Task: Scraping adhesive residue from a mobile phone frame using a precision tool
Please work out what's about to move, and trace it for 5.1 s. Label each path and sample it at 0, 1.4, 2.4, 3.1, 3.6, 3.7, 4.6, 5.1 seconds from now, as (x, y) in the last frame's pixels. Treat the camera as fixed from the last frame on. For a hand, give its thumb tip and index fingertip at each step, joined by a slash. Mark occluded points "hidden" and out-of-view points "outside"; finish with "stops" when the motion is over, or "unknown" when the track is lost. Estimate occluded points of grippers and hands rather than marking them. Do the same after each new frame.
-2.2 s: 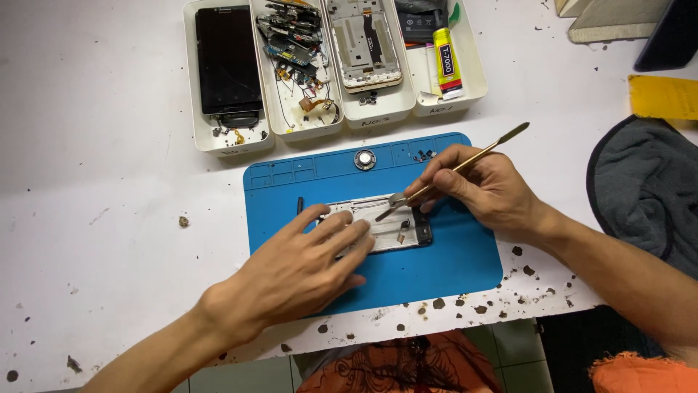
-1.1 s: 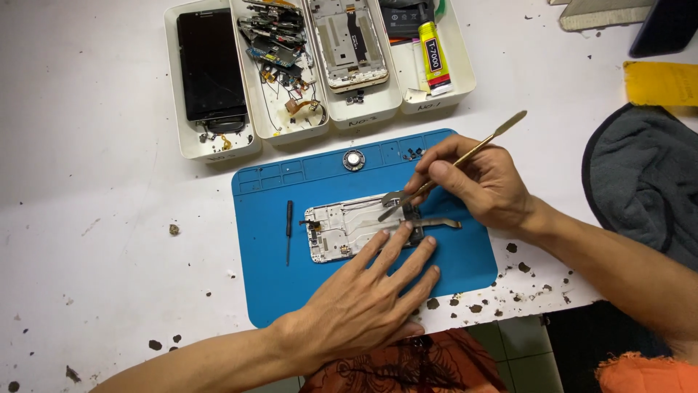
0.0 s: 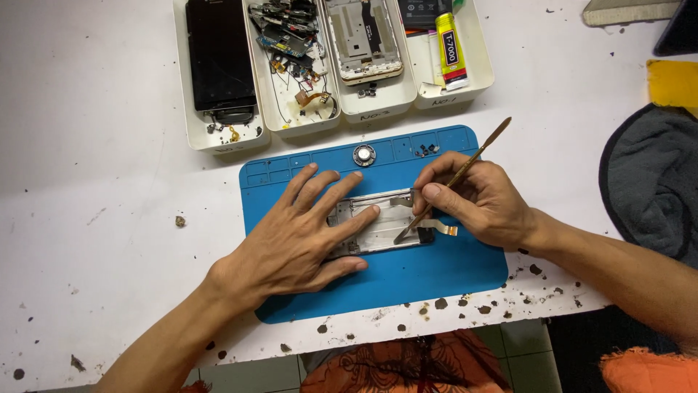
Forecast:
gold metal spatula tool: (453, 180) (464, 166) (465, 168) (461, 175) stops
left hand: (367, 268)/(376, 212) (373, 276)/(379, 233) (363, 259)/(360, 210) stops
right hand: (428, 192)/(417, 188) (436, 174)/(426, 167) (435, 179)/(424, 171) (427, 188)/(417, 180) stops

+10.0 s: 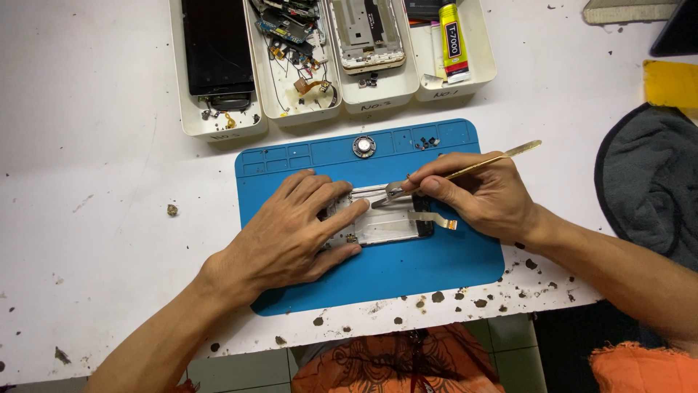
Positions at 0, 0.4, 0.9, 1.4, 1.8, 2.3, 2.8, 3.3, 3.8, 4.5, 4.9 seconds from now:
gold metal spatula tool: (457, 174) (469, 163) (472, 158) (471, 160) (471, 159) (470, 157) (469, 157) (469, 157) (470, 160) (475, 164) (477, 171)
right hand: (423, 183)/(410, 179) (441, 174)/(426, 173) (444, 167)/(432, 164) (441, 170)/(430, 164) (441, 165)/(429, 158) (440, 166)/(428, 158) (435, 168)/(424, 163) (437, 167)/(427, 164) (436, 172)/(425, 169) (440, 178)/(430, 174) (441, 188)/(426, 183)

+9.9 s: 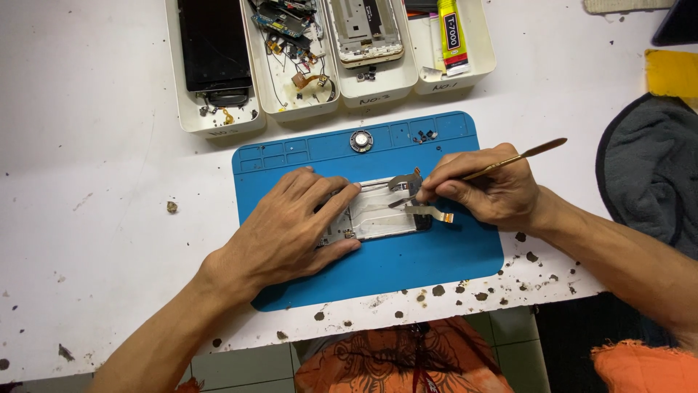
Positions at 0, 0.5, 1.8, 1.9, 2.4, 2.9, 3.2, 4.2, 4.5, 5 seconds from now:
right hand: (439, 190)/(423, 186) (439, 177)/(428, 171) (437, 186)/(423, 180) (437, 187)/(424, 181) (437, 184)/(423, 178) (433, 190)/(420, 186) (430, 192)/(417, 188) (435, 190)/(421, 190) (433, 195)/(418, 193) (436, 198)/(423, 195)

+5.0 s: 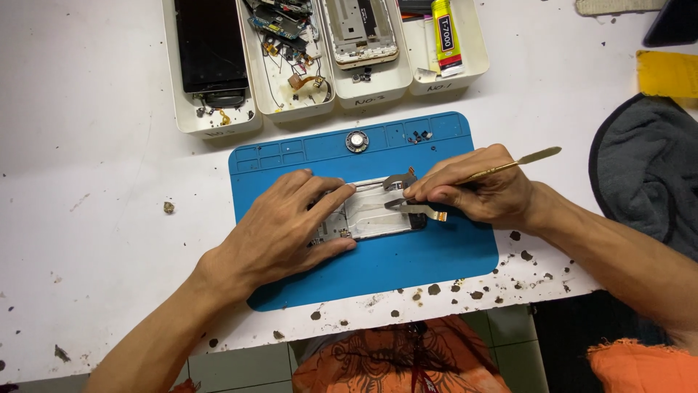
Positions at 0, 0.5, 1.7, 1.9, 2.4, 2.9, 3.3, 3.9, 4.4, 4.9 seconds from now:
gold metal spatula tool: (472, 177) (472, 171) (475, 199) (472, 185) (473, 183) (471, 168) (470, 176) (469, 173) (471, 164) (471, 184)
right hand: (430, 197)/(418, 195) (432, 190)/(418, 191) (426, 222)/(417, 207) (431, 205)/(417, 196) (427, 202)/(415, 196) (431, 184)/(419, 186) (427, 194)/(413, 192) (429, 193)/(416, 192) (431, 181)/(416, 183) (430, 206)/(415, 199)

